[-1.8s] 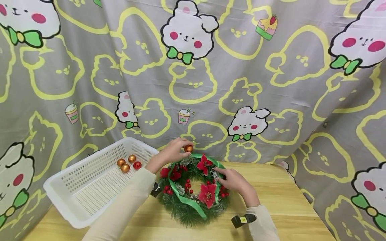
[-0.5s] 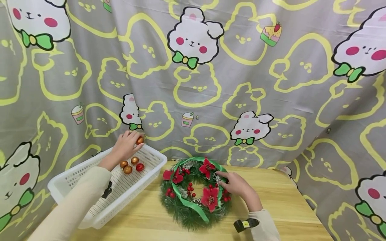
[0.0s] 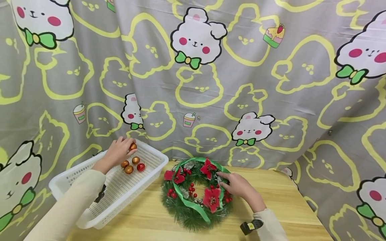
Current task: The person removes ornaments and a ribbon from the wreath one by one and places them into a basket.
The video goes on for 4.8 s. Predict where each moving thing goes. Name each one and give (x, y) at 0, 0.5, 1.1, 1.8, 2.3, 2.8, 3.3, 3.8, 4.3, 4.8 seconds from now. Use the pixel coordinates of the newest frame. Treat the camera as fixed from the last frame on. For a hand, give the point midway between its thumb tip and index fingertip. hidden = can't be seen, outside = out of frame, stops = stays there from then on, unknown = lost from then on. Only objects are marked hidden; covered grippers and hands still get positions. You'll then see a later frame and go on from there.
copper-gold ball ornament: (133, 147) (127, 156) (121, 163) (119, 168) (118, 170) stops
left hand: (134, 147) (128, 157) (122, 165) (121, 169) (123, 168) (131, 158) (163, 141) (197, 149) (202, 158) (199, 160)

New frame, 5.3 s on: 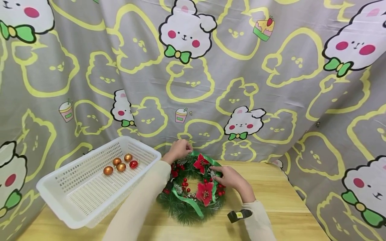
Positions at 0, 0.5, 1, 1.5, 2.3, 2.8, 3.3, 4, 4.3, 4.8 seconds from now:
green ribbon: (176, 193) (173, 189) (172, 166) (184, 164) (173, 148) (168, 142) (160, 137) (141, 138) (132, 137) (115, 132)
left hand: (192, 153) (191, 150) (191, 143) (200, 131) (182, 114) (171, 104) (151, 99) (124, 100) (107, 100) (87, 91)

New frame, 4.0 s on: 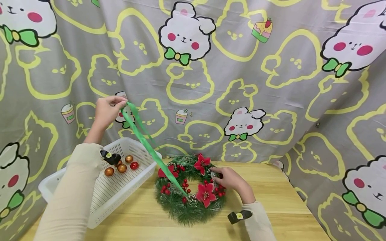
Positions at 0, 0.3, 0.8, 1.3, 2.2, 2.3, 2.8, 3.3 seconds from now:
green ribbon: (142, 139) (133, 138) (116, 133) (90, 125) (118, 143) (122, 144) (137, 151) (130, 163)
left hand: (124, 101) (108, 102) (88, 93) (65, 76) (120, 107) (127, 112) (138, 124) (118, 146)

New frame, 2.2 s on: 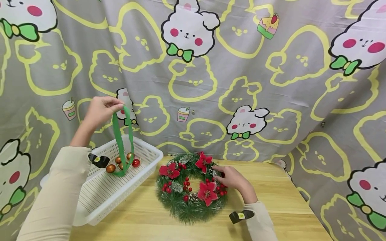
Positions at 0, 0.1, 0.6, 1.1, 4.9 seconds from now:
green ribbon: (119, 141) (123, 142) (138, 149) (131, 161) (117, 177)
left hand: (121, 104) (129, 110) (140, 122) (120, 144) unknown

